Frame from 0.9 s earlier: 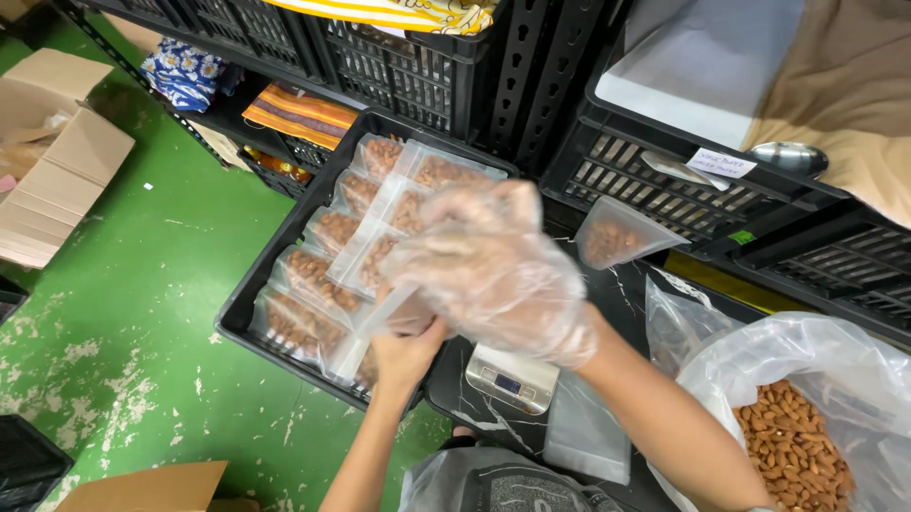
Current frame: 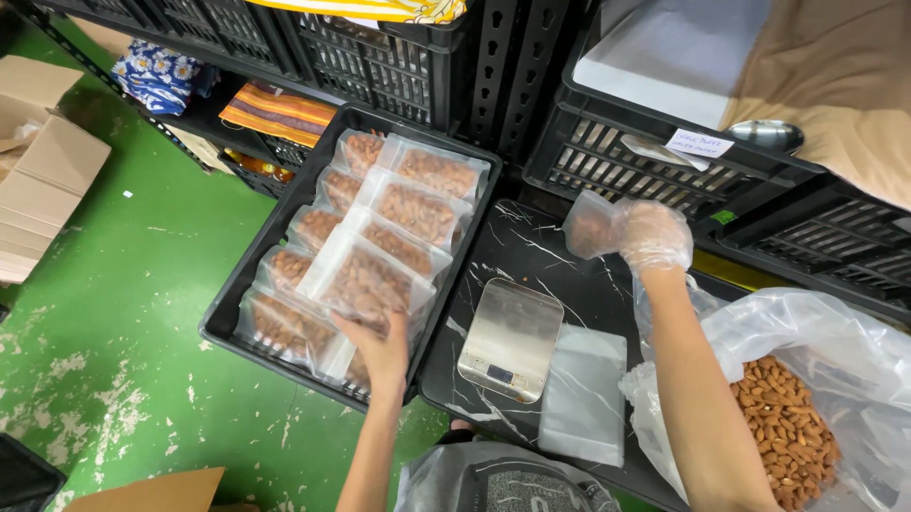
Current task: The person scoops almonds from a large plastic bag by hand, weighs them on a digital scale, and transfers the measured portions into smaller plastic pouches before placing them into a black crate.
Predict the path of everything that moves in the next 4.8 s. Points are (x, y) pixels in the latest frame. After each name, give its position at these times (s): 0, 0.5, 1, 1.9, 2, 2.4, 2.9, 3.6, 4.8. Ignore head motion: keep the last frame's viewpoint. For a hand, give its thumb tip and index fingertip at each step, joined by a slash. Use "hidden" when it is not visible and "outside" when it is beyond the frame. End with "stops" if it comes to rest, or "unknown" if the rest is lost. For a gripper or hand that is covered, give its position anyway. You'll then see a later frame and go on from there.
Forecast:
clear pouch filled with almonds: (595, 228) (489, 243) (361, 355) (351, 343) (356, 342) (358, 340) (349, 344) stops
empty clear plastic pouch: (584, 394) (584, 394) (584, 394) (584, 394) (584, 394) (584, 394) (584, 394) (619, 430) outside
left hand: (400, 305)/(338, 307) (405, 337)/(366, 304) (351, 381)/(335, 368) (368, 313)/(362, 287) (371, 309)/(364, 282) (371, 303)/(362, 278) (509, 312)/(513, 291) (578, 363)/(588, 338) (497, 482)/(477, 487)
right hand: (625, 232)/(629, 230) (515, 225)/(508, 226) (329, 327)/(291, 290) (343, 402)/(332, 370) (345, 404)/(338, 376) (363, 408)/(351, 379) (551, 315)/(543, 308) (721, 366)/(734, 406) (489, 460)/(468, 455)

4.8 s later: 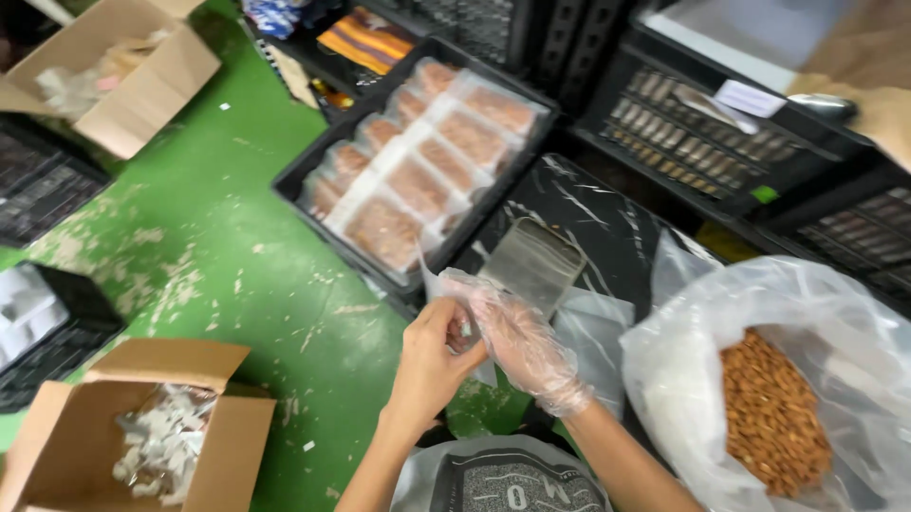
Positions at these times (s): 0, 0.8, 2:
empty clear plastic pouch: (455, 320) (302, 369) (367, 354)
left hand: (480, 345)/(462, 340) (348, 370)/(348, 379) (387, 363)/(385, 375)
right hand: (478, 306)/(462, 305) (331, 364)/(315, 342) (386, 352)/(388, 359)

